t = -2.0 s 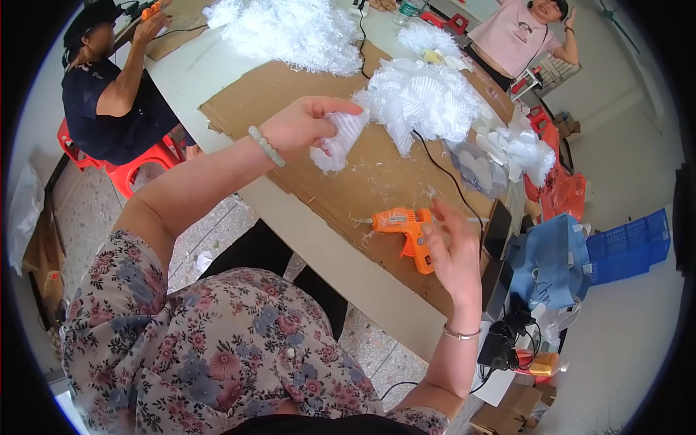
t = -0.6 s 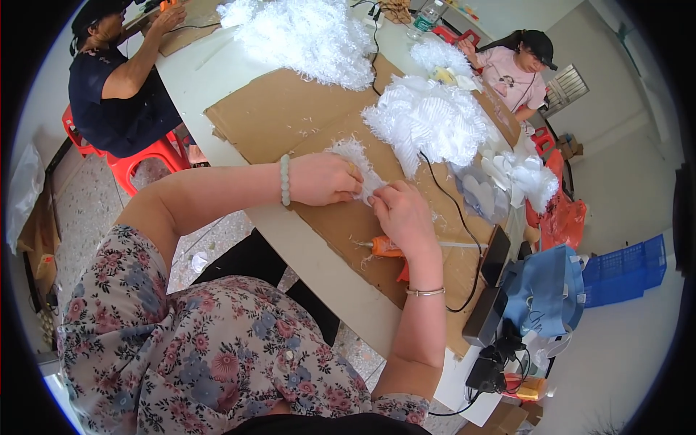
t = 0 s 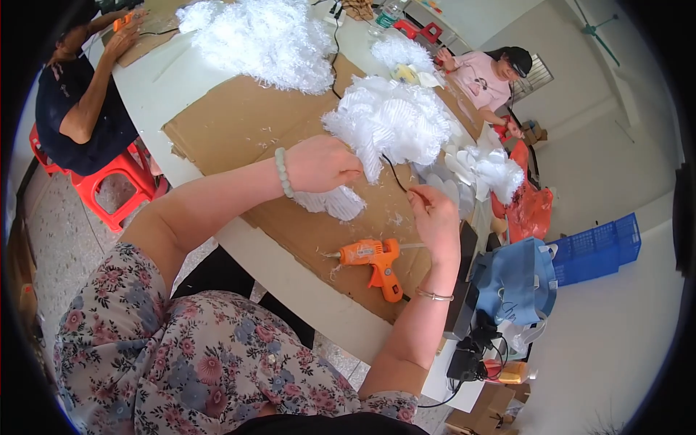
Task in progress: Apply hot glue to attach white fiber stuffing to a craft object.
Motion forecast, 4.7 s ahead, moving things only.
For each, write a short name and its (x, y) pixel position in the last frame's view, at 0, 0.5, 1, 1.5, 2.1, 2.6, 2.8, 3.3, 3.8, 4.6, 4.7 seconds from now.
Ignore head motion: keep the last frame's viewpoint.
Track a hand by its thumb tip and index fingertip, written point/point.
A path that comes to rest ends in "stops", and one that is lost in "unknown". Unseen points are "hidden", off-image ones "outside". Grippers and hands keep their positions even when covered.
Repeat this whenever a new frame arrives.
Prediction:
sheer translucent mesh piece: hidden hidden hidden hidden hidden hidden hidden (450, 202) (454, 209) (397, 134) (396, 135)
left hand: (351, 180)/(352, 176) (345, 182)/(356, 177) (345, 169)/(353, 165) (357, 177)/(357, 174) (354, 182)/(357, 175) (356, 180)/(361, 174) (345, 175)/(353, 169) (335, 168)/(346, 166) (336, 167)/(347, 166) (348, 167)/(359, 156) (351, 167)/(362, 155)
right hand: (418, 195)/(419, 191) (458, 196)/(459, 191) (449, 191)/(462, 194) (455, 209)/(464, 200) (452, 207)/(475, 197) (460, 213)/(480, 203) (456, 210)/(476, 201) (450, 209)/(468, 206) (466, 203)/(469, 204) (403, 163)/(400, 163) (398, 164)/(396, 163)

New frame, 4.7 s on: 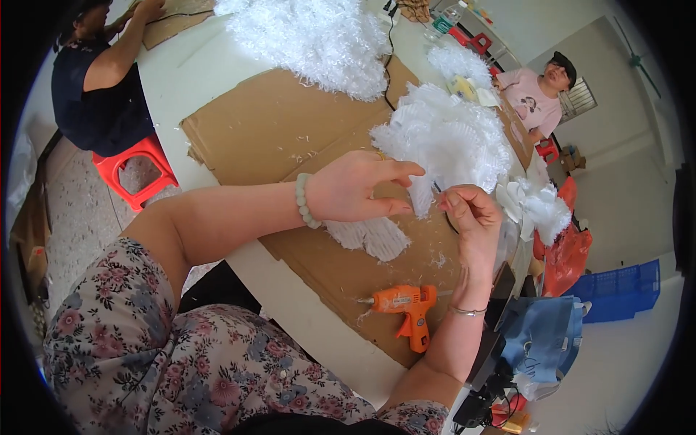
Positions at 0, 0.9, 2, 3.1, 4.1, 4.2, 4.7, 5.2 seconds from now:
sheer translucent mesh piece: (451, 161) (435, 165) (396, 181) (387, 197) (363, 199) (369, 210) hidden hidden
left hand: (397, 193)/(411, 182) (402, 173)/(408, 166) (374, 125)/(386, 126) (365, 172)/(376, 171) (340, 166)/(358, 152) (345, 206)/(363, 193) (331, 238)/(347, 223) (334, 237)/(346, 226)
right hand: (449, 195)/(447, 194) (451, 207)/(460, 180) (419, 235)/(412, 220) (421, 228)/(411, 217) (400, 231)/(386, 221) (400, 231)/(385, 222) (406, 232)/(393, 218) (403, 234)/(386, 222)

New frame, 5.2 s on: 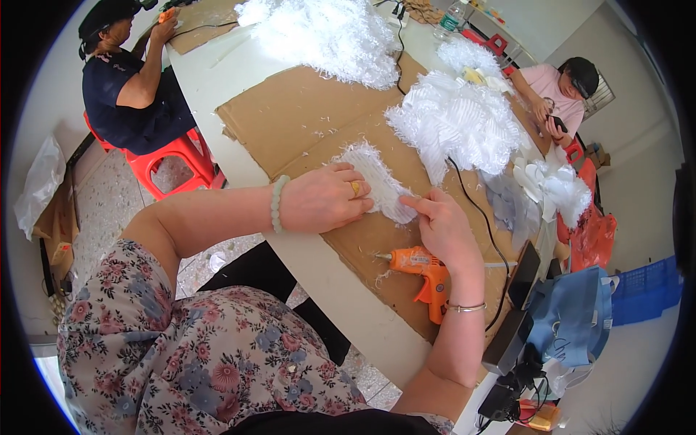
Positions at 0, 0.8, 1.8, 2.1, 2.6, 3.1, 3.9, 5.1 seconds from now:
orange hot glue gun: (422, 265) (422, 265) (422, 265) (422, 265) (422, 265) (429, 265) (458, 239) (465, 200)
left hand: (354, 216)/(366, 203) (352, 216)/(364, 208) (357, 216)/(369, 208) (355, 213)/(369, 204) (357, 191)/(377, 190) (355, 183)/(375, 185) (357, 185)/(376, 187) (351, 190)/(368, 194)
right hand: (424, 213)/(406, 201) (428, 207)/(411, 186) (415, 191)/(389, 174) (407, 171)/(381, 155) (458, 273)/(443, 239) (434, 290)/(450, 286) (454, 261)/(453, 250) (456, 233)/(455, 210)

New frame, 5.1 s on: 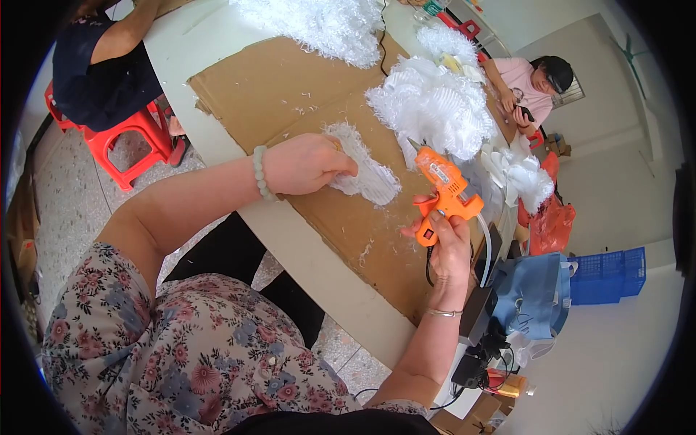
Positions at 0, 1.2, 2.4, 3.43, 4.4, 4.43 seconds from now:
orange hot glue gun: (445, 184) (430, 203) (421, 196) (414, 183) (399, 164) (398, 162)
left hand: (331, 168)/(348, 173) (339, 177)/(350, 178) (335, 179)/(349, 181) (334, 180)/(344, 182) (342, 186)/(344, 183) (341, 186)/(344, 183)
right hand: (433, 214)/(432, 192) (430, 227)/(427, 218) (419, 220)/(421, 214) (412, 207)/(413, 200) (400, 189)/(409, 178) (399, 188)/(408, 179)

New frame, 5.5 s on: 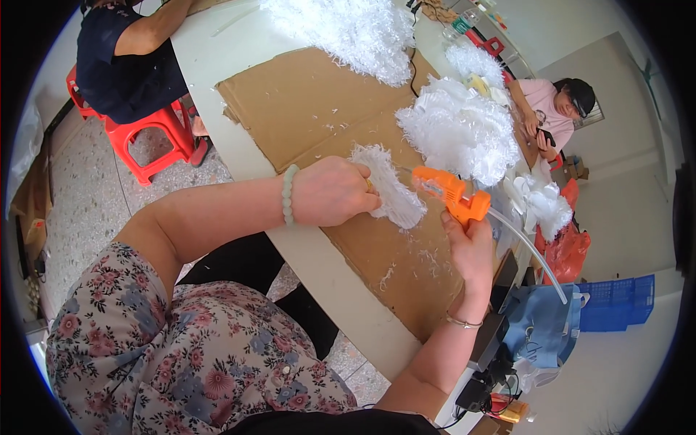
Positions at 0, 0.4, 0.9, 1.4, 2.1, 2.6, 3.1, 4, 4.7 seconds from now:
orange hot glue gun: (450, 192) (468, 187) (439, 167) (445, 171) (418, 149) (419, 137) (420, 129) (447, 134) (421, 146)
right hand: (447, 214)/(448, 211) (461, 200)/(450, 197) (428, 179)/(424, 178) (431, 185)/(426, 181) (406, 166)/(407, 159) (408, 154)/(411, 150) (405, 146)/(406, 142) (431, 148)/(427, 141) (408, 163)/(408, 155)

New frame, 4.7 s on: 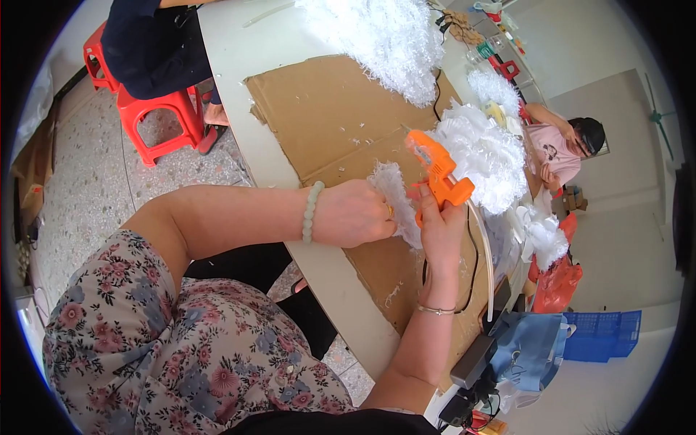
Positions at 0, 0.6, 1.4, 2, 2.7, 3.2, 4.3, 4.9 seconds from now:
orange hot glue gun: (438, 170) (434, 200) (430, 203) (434, 199) (431, 201) (454, 199) stops
white fringed wing-shaped fabric piece: (399, 203) (401, 210) (400, 212) (399, 210) (398, 210) (401, 208) (386, 194) (386, 198)
left hand: (369, 228)/(377, 221) (368, 236)/(377, 226) (364, 240)/(373, 229) (364, 239)/(373, 228) (361, 239)/(373, 227) (363, 238)/(373, 229) (367, 145)/(374, 144) (383, 174)/(386, 173)
right hand: (425, 185)/(425, 177) (429, 221)/(437, 212) (427, 225)/(433, 213) (432, 221)/(438, 211) (427, 219)/(436, 215) (447, 219)/(443, 217) (435, 206)/(427, 198) (436, 206)/(425, 198)

